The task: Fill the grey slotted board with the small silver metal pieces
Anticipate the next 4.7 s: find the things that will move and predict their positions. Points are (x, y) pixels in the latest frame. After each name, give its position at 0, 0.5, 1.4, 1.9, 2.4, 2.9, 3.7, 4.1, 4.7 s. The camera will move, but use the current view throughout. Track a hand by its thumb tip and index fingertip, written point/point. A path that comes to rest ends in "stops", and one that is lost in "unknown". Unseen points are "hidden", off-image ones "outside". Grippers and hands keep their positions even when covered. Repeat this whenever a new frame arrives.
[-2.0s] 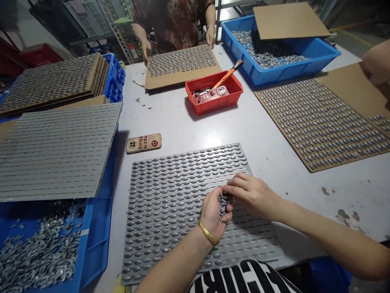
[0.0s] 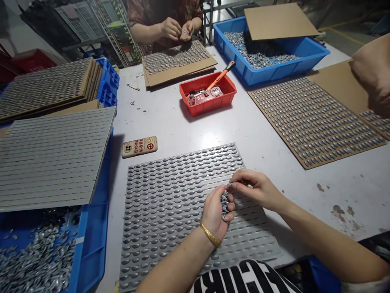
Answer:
handful of small silver metal pieces: (224, 203) (221, 203) (223, 205) (208, 197) (207, 208) (197, 223) (200, 222) (201, 223) (209, 216)
left hand: (227, 185)/(230, 189) (221, 186)/(227, 191) (226, 192)/(229, 193) (207, 183)/(209, 184) (203, 194)/(208, 195) (197, 205)/(201, 202) (199, 208)/(206, 202) (201, 205)/(205, 199) (207, 196)/(211, 194)
right hand: (234, 185)/(231, 188) (244, 169)/(241, 169) (244, 169)/(239, 169) (242, 188)/(235, 181) (218, 226)/(211, 225) (218, 189)/(212, 185) (207, 183)/(205, 185) (209, 193)/(203, 189) (220, 204)/(207, 199)

